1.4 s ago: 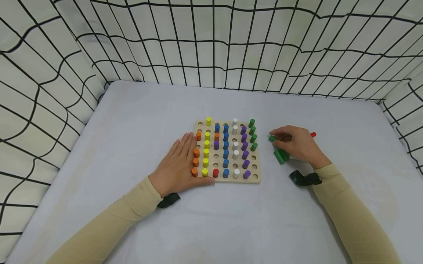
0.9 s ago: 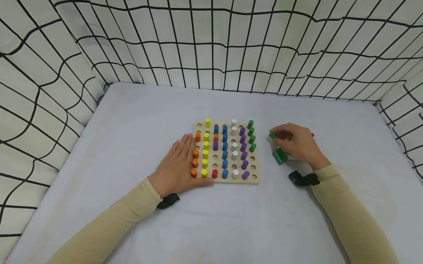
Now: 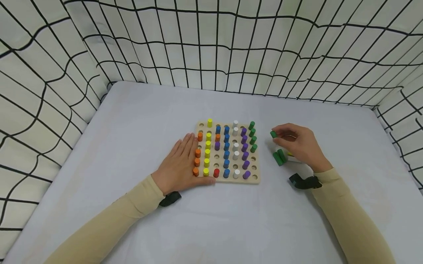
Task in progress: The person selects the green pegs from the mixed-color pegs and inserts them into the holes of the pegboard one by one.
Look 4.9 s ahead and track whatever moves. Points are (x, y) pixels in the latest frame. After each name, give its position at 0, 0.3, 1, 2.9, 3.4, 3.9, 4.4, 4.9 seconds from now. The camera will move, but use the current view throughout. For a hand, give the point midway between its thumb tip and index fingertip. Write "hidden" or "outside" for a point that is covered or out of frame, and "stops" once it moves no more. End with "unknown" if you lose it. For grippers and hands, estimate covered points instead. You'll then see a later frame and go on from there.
green peg: (274, 134) (275, 136) (270, 144) (262, 149) (259, 150) (258, 151) (256, 154) (255, 155)
right hand: (264, 136) (264, 137) (261, 145) (254, 150) (252, 151) (251, 152) (249, 154) (248, 156)

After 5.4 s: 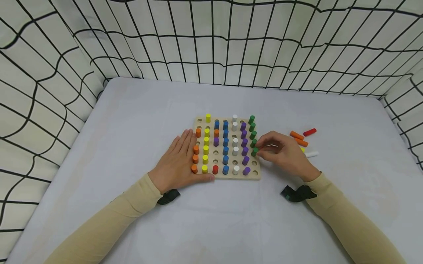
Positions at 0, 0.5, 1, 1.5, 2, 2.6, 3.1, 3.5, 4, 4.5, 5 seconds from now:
green peg: hidden hidden (283, 150) (283, 150) (283, 150) (281, 149) (276, 147) (276, 147) (276, 144) (278, 144) (275, 145)
right hand: (249, 150) (259, 142) (267, 137) (272, 143) (275, 148) (272, 149) (269, 147) (267, 148) (268, 144) (269, 145) (265, 147)

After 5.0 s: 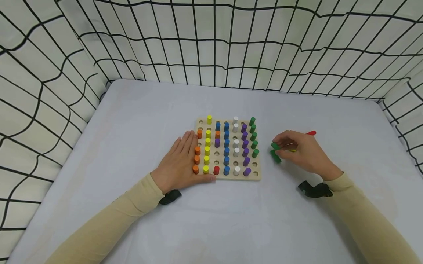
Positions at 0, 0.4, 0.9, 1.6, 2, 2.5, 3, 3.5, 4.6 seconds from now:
green peg: (275, 146) (272, 147) (269, 149) (267, 150) (265, 152) (263, 155) (260, 158) (257, 162) (256, 162)
right hand: (266, 148) (263, 149) (261, 151) (260, 152) (257, 153) (255, 156) (252, 160) (249, 162) (252, 160)

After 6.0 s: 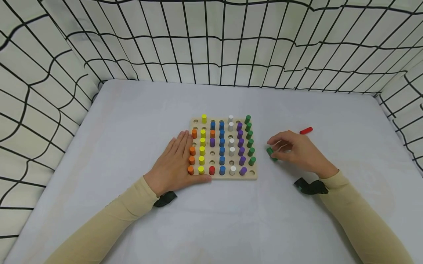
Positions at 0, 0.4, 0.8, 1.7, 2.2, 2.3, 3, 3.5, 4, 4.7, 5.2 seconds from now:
green peg: (272, 153) (270, 152) (268, 153) (267, 156) (267, 154) (266, 154) (266, 152) (265, 154) (262, 159) (256, 169) (253, 171)
right hand: (262, 150) (261, 152) (259, 155) (258, 159) (258, 157) (258, 157) (259, 154) (258, 155) (255, 161) (248, 170) (245, 172)

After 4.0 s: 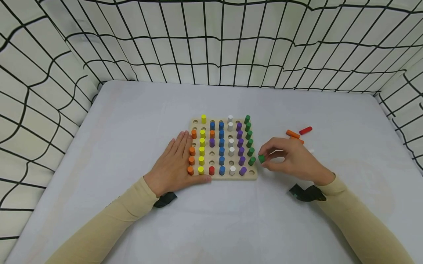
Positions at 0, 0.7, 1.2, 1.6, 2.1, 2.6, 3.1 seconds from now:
green peg: (262, 158) (255, 169) stops
right hand: (255, 161) (248, 170) (245, 172) (243, 173) (243, 173) (244, 173) (251, 167)

